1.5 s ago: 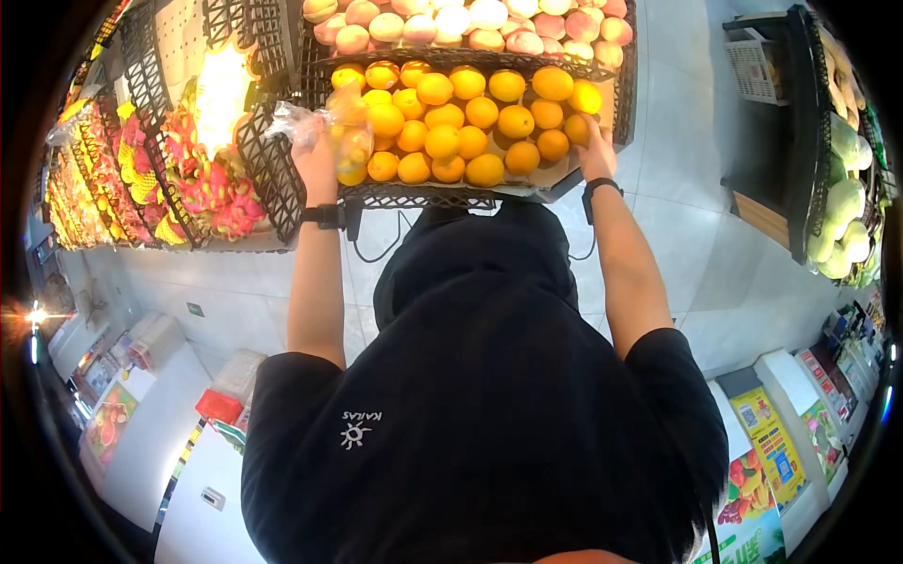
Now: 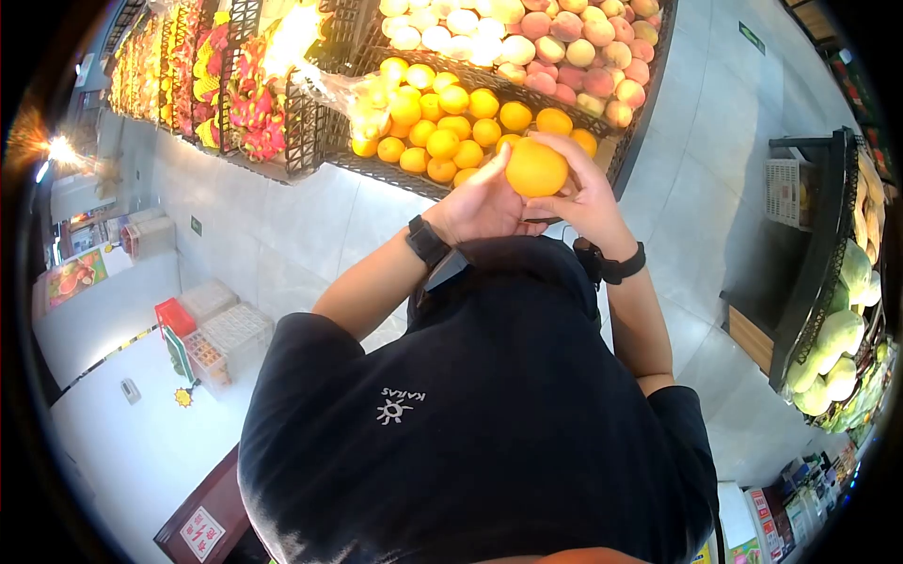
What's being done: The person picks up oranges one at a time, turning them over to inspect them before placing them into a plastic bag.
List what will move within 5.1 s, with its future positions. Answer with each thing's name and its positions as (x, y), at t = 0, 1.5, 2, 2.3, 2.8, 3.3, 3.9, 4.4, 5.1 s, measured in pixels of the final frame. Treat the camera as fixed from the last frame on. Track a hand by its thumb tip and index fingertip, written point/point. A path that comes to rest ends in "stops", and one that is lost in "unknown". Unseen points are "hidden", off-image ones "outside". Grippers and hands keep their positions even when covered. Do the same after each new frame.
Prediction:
orange: (536, 166) (572, 181) (566, 172) stops
orange: (469, 152) (469, 152) (469, 152) (467, 152) (439, 146) (359, 154) (356, 149) (434, 103) (449, 107)
left hand: (501, 136)/(557, 160) (468, 177)/(475, 152) (467, 192)/(477, 163) (467, 184)/(481, 159) (428, 162)/(441, 122) (327, 175)/(341, 108) (320, 162)/(310, 130) (402, 125)/(431, 80) (418, 155)/(400, 57)
right hand: (532, 195)/(536, 134) (568, 189)/(583, 171) (567, 183)/(573, 155) (563, 185)/(587, 157) (443, 175)/(468, 114) (354, 176)/(360, 138) (325, 192)/(357, 94) (430, 123)/(475, 73) (468, 99)/(451, 84)

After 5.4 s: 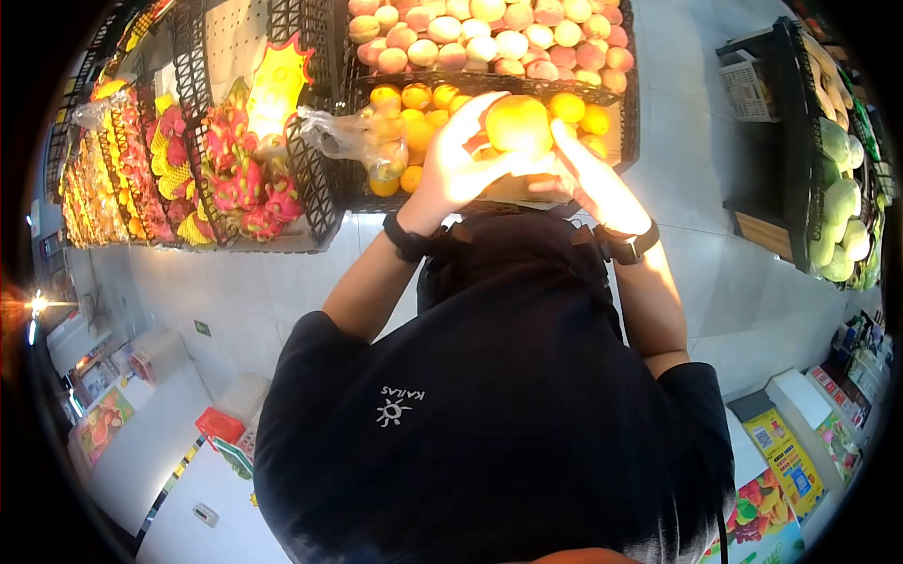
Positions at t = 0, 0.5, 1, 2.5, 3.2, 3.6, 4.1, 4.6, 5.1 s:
orange: (518, 127) (461, 151) (463, 152) hidden hidden hidden (468, 155) stops
orange: (510, 182) (510, 182) (509, 185) (555, 171) (545, 152) (537, 147) (524, 184) (499, 184) (505, 183)
left hand: (524, 154)/(509, 93) (465, 163)/(457, 130) (466, 167)/(461, 136) (558, 208)/(555, 133) (559, 185)/(528, 112) (531, 151)/(529, 126) (468, 159)/(467, 141) (471, 170)/(475, 140) (472, 171)/(474, 140)
right hand: (550, 122)/(525, 114) (500, 177)/(508, 144) (510, 183)/(517, 156) (594, 146)/(561, 164) (555, 200)/(561, 194) (532, 198)/(554, 116) (516, 197)/(528, 163) (492, 194)/(500, 171) (535, 155)/(543, 135)

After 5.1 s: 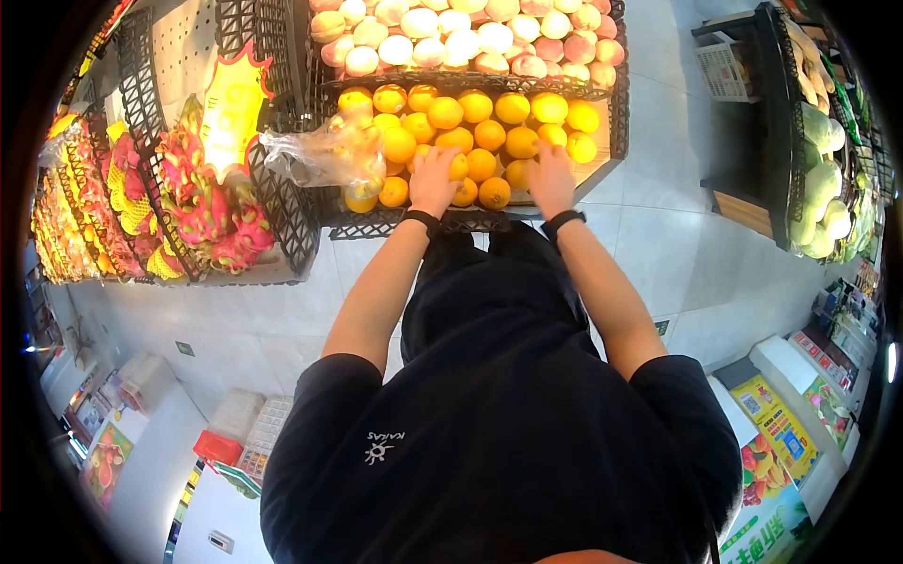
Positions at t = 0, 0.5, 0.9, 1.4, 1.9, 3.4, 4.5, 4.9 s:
orange: (552, 137) (553, 135) (617, 146) (616, 220) (581, 214) (569, 136) (541, 157) (497, 200)
left hand: (459, 182)/(459, 148) (461, 183)/(459, 146) (522, 176)/(514, 125) (594, 237)/(608, 197) (553, 225)/(541, 159) (500, 151)/(492, 138) (532, 183)/(532, 133) (475, 209)/(484, 163)
right hand: (527, 162)/(535, 139) (550, 141)/(544, 124) (637, 136)/(607, 131) (619, 251)/(633, 172) (560, 243)/(595, 164) (560, 148)/(564, 119) (553, 179)/(546, 132) (500, 233)/(496, 167)

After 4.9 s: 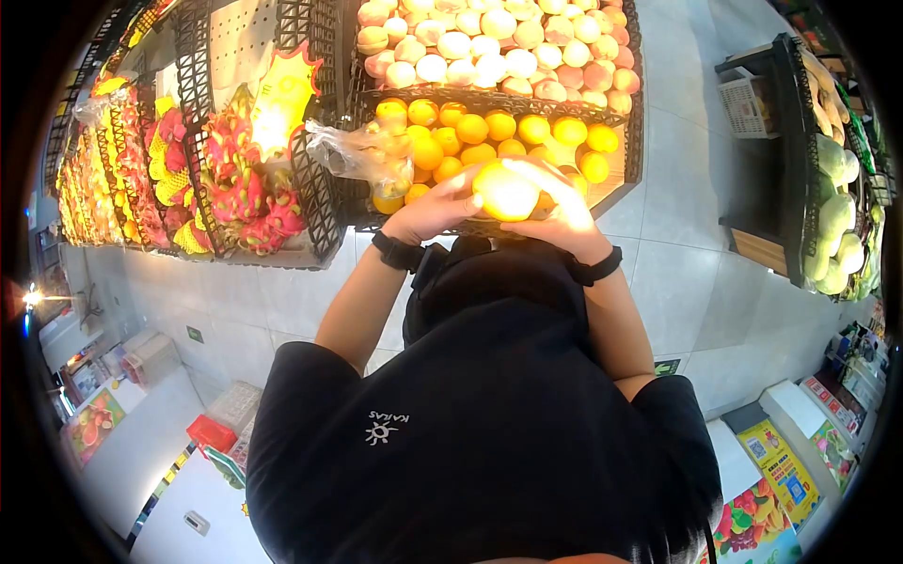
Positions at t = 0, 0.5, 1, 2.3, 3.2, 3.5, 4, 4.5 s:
orange: (506, 190) (572, 216) (609, 207) (573, 154) hidden hidden hidden hidden
orange: (533, 163) (533, 163) (533, 163) (533, 163) (575, 217) (617, 259) (650, 348) (558, 421)
left hand: (487, 199)/(500, 165) (547, 233)/(566, 172) (577, 219)/(587, 170) (523, 153)/(525, 126) (593, 271)/(616, 242) (620, 332)/(652, 289) (602, 436)/(660, 439) (483, 491)/(520, 496)
right hand: (507, 221)/(507, 160) (544, 229)/(588, 169) (585, 227)/(619, 171) (567, 161)/(562, 141) (582, 267)/(616, 225) (600, 325)/(660, 285) (577, 429)/(699, 389) (461, 509)/(605, 448)

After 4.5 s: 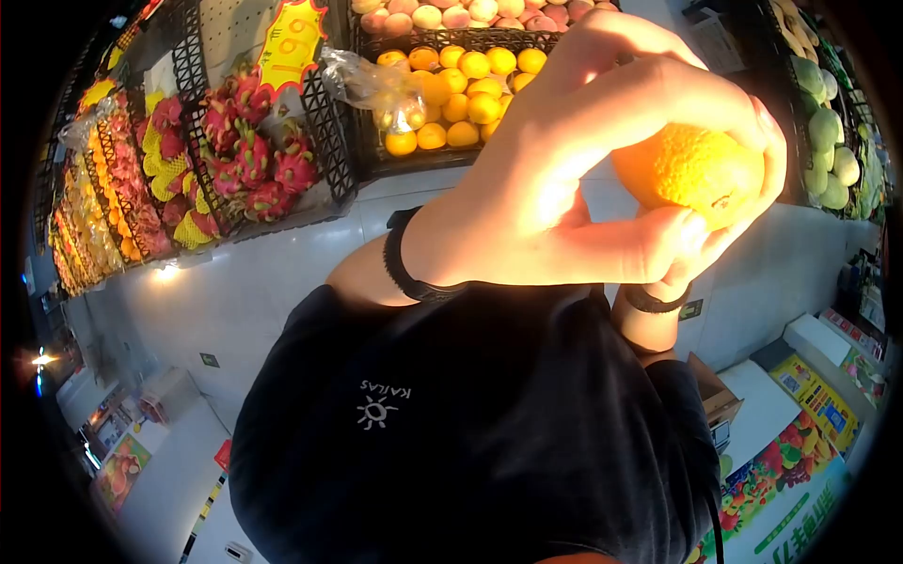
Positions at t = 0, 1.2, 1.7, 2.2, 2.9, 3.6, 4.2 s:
orange: hidden hidden hidden (562, 74) (562, 74) (562, 71) (575, 57)
orange: (687, 169) (563, 54) (527, 47) (530, 85) (508, 84) (555, 86) (555, 86)
left hand: (679, 202)/(735, 85) (560, 68)/outside (512, 18)/(519, 6) (473, 103)/(461, 92) (478, 77)/(469, 59) (486, 61)/(470, 43) (569, 35)/(573, 36)
right hand: (672, 231)/(752, 94) (576, 33)/outside (532, 45)/outside (523, 84)/(536, 59) (507, 80)/(500, 56) (547, 58)/(546, 31) (621, 72)/(619, 20)

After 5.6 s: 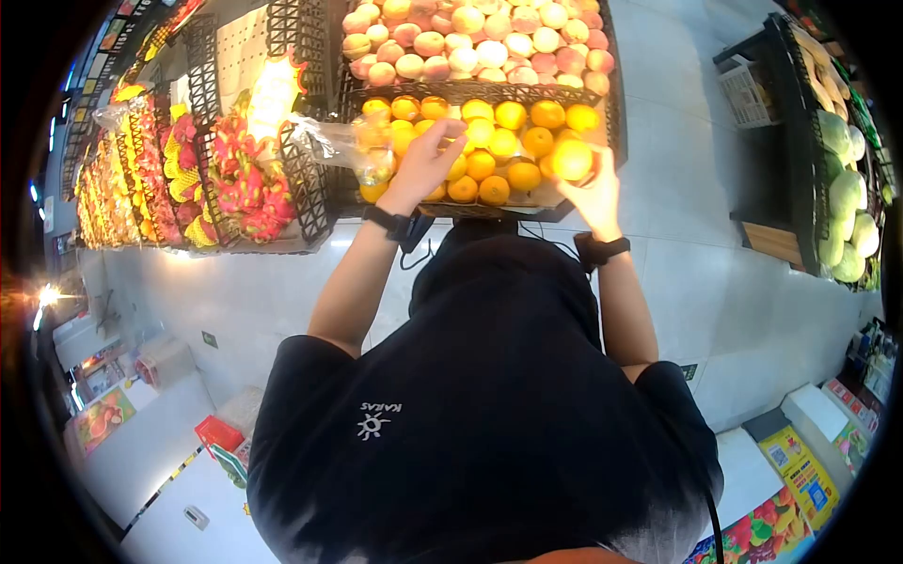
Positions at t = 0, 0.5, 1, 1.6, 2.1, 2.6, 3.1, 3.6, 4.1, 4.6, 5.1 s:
orange: (570, 159) (580, 170) (583, 166) (594, 137) (594, 140) (594, 140) (594, 140) hidden hidden hidden hidden
orange: (581, 118) (581, 118) (581, 118) (581, 118) (581, 118) (577, 116) (529, 124) (516, 138) (549, 130) (525, 119) (541, 123)
left hand: (465, 140)/(466, 127) (477, 116)/(475, 105) (486, 119)/(482, 102) (465, 111)/(465, 93) (440, 133)/(447, 130) (436, 143)/(443, 140) (523, 147)/(513, 91) (528, 173)/(519, 96) (537, 172)/(518, 83) (489, 113)/(518, 87) (502, 129)/(500, 79)
right hand: (555, 171)/(584, 144) (574, 180)/(592, 155) (575, 170)/(597, 149) (592, 134)/(600, 108) (582, 126)/(585, 100) (578, 117)/(584, 97) (553, 107)/(541, 97) (519, 183)/(545, 94) (582, 112)/(541, 100) (533, 167)/(545, 105) (556, 152)/(551, 104)

